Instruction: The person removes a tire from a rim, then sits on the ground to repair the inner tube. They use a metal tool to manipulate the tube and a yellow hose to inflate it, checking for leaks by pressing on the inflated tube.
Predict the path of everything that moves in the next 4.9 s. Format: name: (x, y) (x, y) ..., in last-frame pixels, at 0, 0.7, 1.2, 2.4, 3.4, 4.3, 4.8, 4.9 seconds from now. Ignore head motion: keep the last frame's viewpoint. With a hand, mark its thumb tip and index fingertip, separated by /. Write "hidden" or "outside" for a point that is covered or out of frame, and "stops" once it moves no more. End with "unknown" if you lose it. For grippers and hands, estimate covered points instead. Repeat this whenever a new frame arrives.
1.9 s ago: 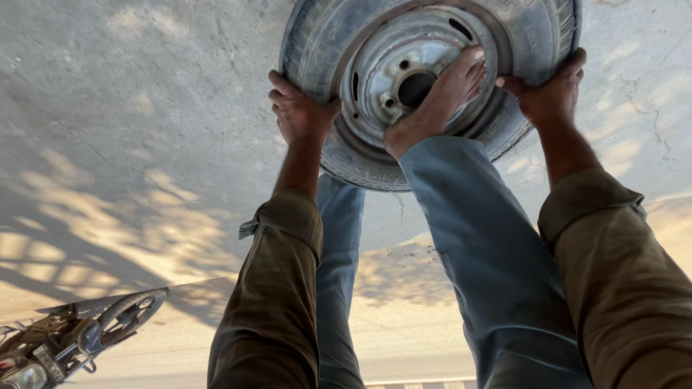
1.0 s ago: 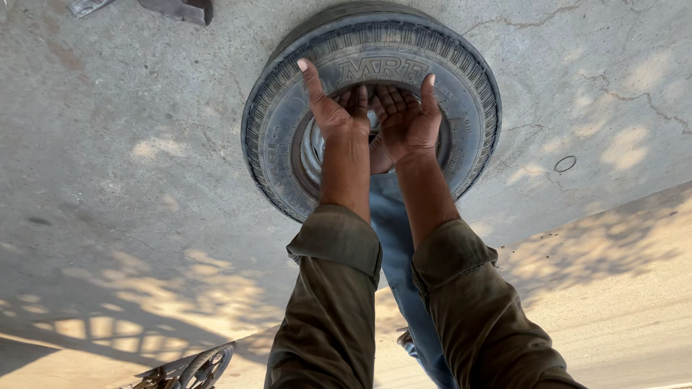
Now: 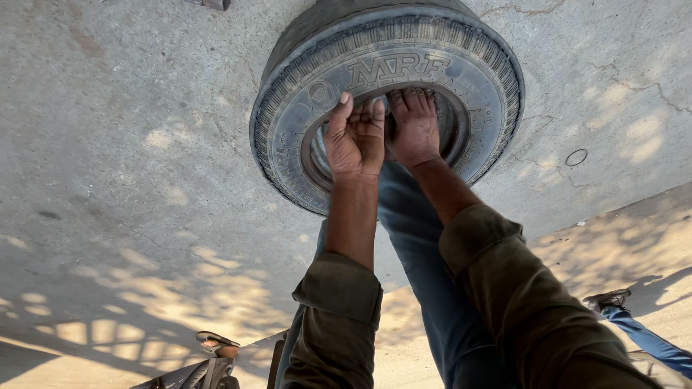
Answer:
gray rubber inner tube: hidden hidden hidden (365, 95) (369, 92) (368, 94) (378, 88) (377, 103)
left hand: (346, 99)/(349, 97) (357, 118)/(353, 109) (358, 120)/(354, 112) (336, 103)/(342, 94) (357, 102)/(358, 94) (356, 100)/(356, 91) (359, 128)/(362, 119) (363, 140)/(364, 129)
right hand: (389, 116)/(394, 93) (374, 87)/(380, 78) (375, 84)/(384, 72) (375, 115)/(371, 96) (374, 103)/(370, 87) (365, 110)/(365, 92) (376, 123)/(378, 114) (377, 143)/(376, 130)

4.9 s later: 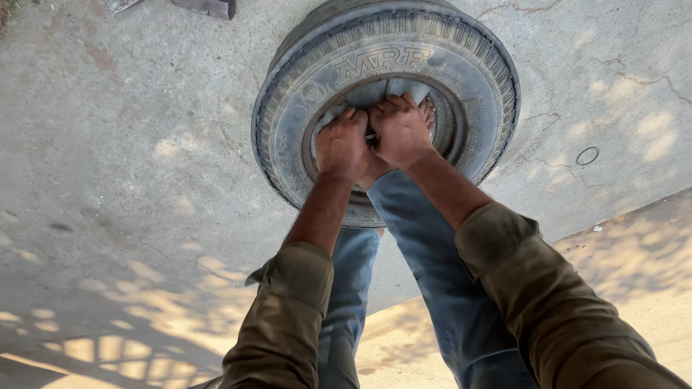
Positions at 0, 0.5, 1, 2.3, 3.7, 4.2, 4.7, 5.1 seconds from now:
gray rubber inner tube: (376, 95) (371, 104) (370, 113) (372, 103) (394, 142) (366, 122) (398, 178) (400, 160)
left hand: (364, 133)/(364, 122) (360, 115)/(363, 101) (369, 145)/(364, 134) (371, 144)/(359, 140) (393, 177)/(381, 179) (419, 114)/(378, 110) (407, 213)/(401, 162) (409, 181)/(394, 183)
right hand: (378, 137)/(377, 123) (370, 108)/(375, 92) (381, 155)/(379, 140) (440, 103)/(395, 91) (419, 156)/(409, 139) (417, 115)/(383, 123) (405, 203)/(382, 187) (415, 184)/(392, 163)

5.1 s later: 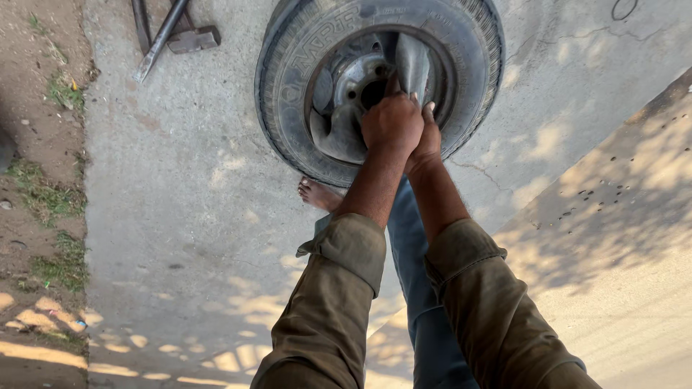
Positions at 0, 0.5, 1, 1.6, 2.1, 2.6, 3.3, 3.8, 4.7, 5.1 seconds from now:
gray rubber inner tube: (400, 81) (391, 62) (376, 76) (381, 66) (381, 68) (376, 64) (398, 77) (388, 79) (407, 119) (397, 113)
left hand: (413, 94)/(404, 105) (392, 72)/(389, 84) (337, 47)/(319, 41) (384, 97)/(374, 96) (378, 90)/(365, 95) (387, 86)/(374, 89) (409, 51)/(352, 39) (373, 44)/(355, 47) (399, 157)/(389, 147) (388, 126)/(369, 115)
right hand: (426, 97)/(396, 89) (376, 38)/(350, 41) (370, 58)/(387, 52) (383, 67)/(412, 59) (393, 75)/(413, 65) (388, 70)/(412, 64) (404, 77)/(370, 64) (422, 70)/(390, 57) (415, 143)/(393, 132) (460, 116)/(400, 106)

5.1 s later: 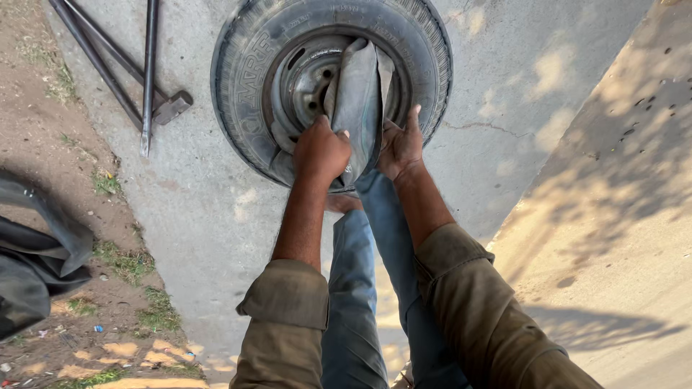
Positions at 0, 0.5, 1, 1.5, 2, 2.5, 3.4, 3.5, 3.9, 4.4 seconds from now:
gray rubber inner tube: (355, 113) (364, 109) (360, 130) (328, 136) (303, 146) (375, 118) (357, 128) (352, 124) (347, 133) (348, 113)
left hand: (349, 129)/(330, 123) (379, 87)/(357, 91) (376, 177)/(357, 164) (289, 299)/(267, 283) (347, 234)/(351, 224) (381, 141)/(390, 161) (420, 184)/(417, 178) (424, 178)/(420, 175) (363, 190)/(374, 187) (323, 140)/(366, 141)
right hand: (417, 97)/(358, 105) (390, 85)/(366, 95) (390, 143)/(359, 141) (379, 148)/(401, 96) (333, 165)/(332, 111) (466, 139)/(482, 122) (482, 139)/(443, 129) (471, 140)/(445, 129) (373, 93)/(381, 77) (321, 96)/(363, 52)

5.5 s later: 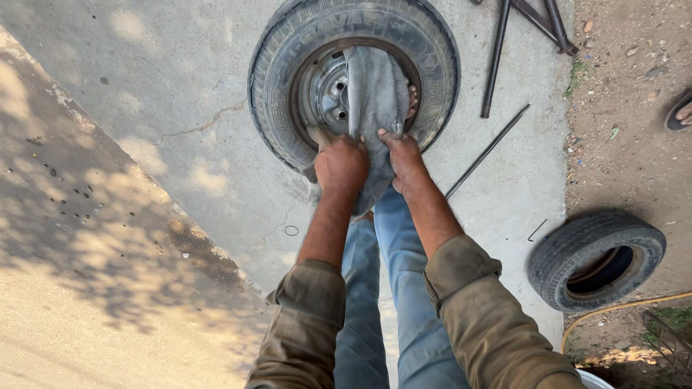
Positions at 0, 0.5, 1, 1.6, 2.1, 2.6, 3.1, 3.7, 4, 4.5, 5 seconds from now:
gray rubber inner tube: (372, 119) (367, 89) (366, 104) (366, 115) (387, 96) (411, 65) (422, 73) (415, 58) (407, 54) (395, 92) (454, 189)
left hand: (361, 138)/(350, 146) (356, 111)/(347, 118) (354, 120)/(344, 134) (347, 141)/(335, 149) (318, 144)/(320, 131) (335, 163)/(364, 167) (345, 148)/(360, 143) (331, 117)/(354, 132) (333, 120)/(355, 131) (365, 160)/(383, 166) (431, 302)/(457, 301)
right hand: (382, 130)/(372, 131) (376, 103)/(367, 114) (376, 109)/(361, 118) (378, 130)/(372, 134) (438, 71)/(438, 66) (335, 146)/(334, 102) (327, 153)/(337, 142) (319, 113)/(332, 92) (333, 115)/(348, 105) (363, 143)/(389, 135) (440, 264)/(484, 244)

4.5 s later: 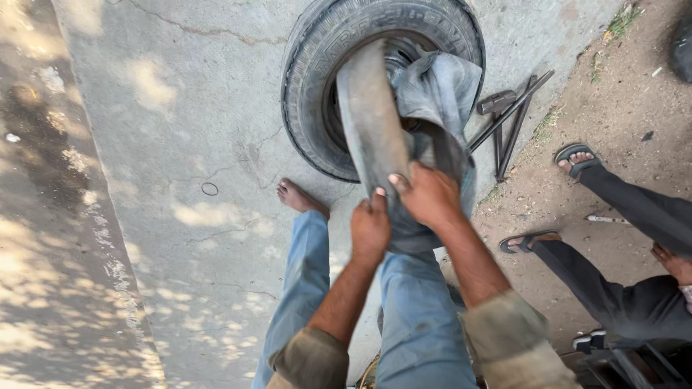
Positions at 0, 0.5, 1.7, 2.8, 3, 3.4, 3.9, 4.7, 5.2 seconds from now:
gray rubber inner tube: (409, 140) (437, 253) (390, 155) (396, 180) (407, 180) (419, 164) (409, 152) (424, 195) (415, 182)
left hand: (381, 190)/(385, 200) (449, 355)/(450, 355) (291, 264)/(282, 265) (395, 207)/(387, 194) (396, 210)/(388, 202) (388, 219)/(385, 213) (325, 212)/(323, 211) (436, 175)/(438, 162) (447, 246)/(455, 233)
right hand: (393, 179)/(412, 183) (457, 325)/(487, 322) (336, 258)/(343, 246) (459, 161)/(459, 143) (491, 161)/(492, 141) (457, 171)/(459, 162) unknown

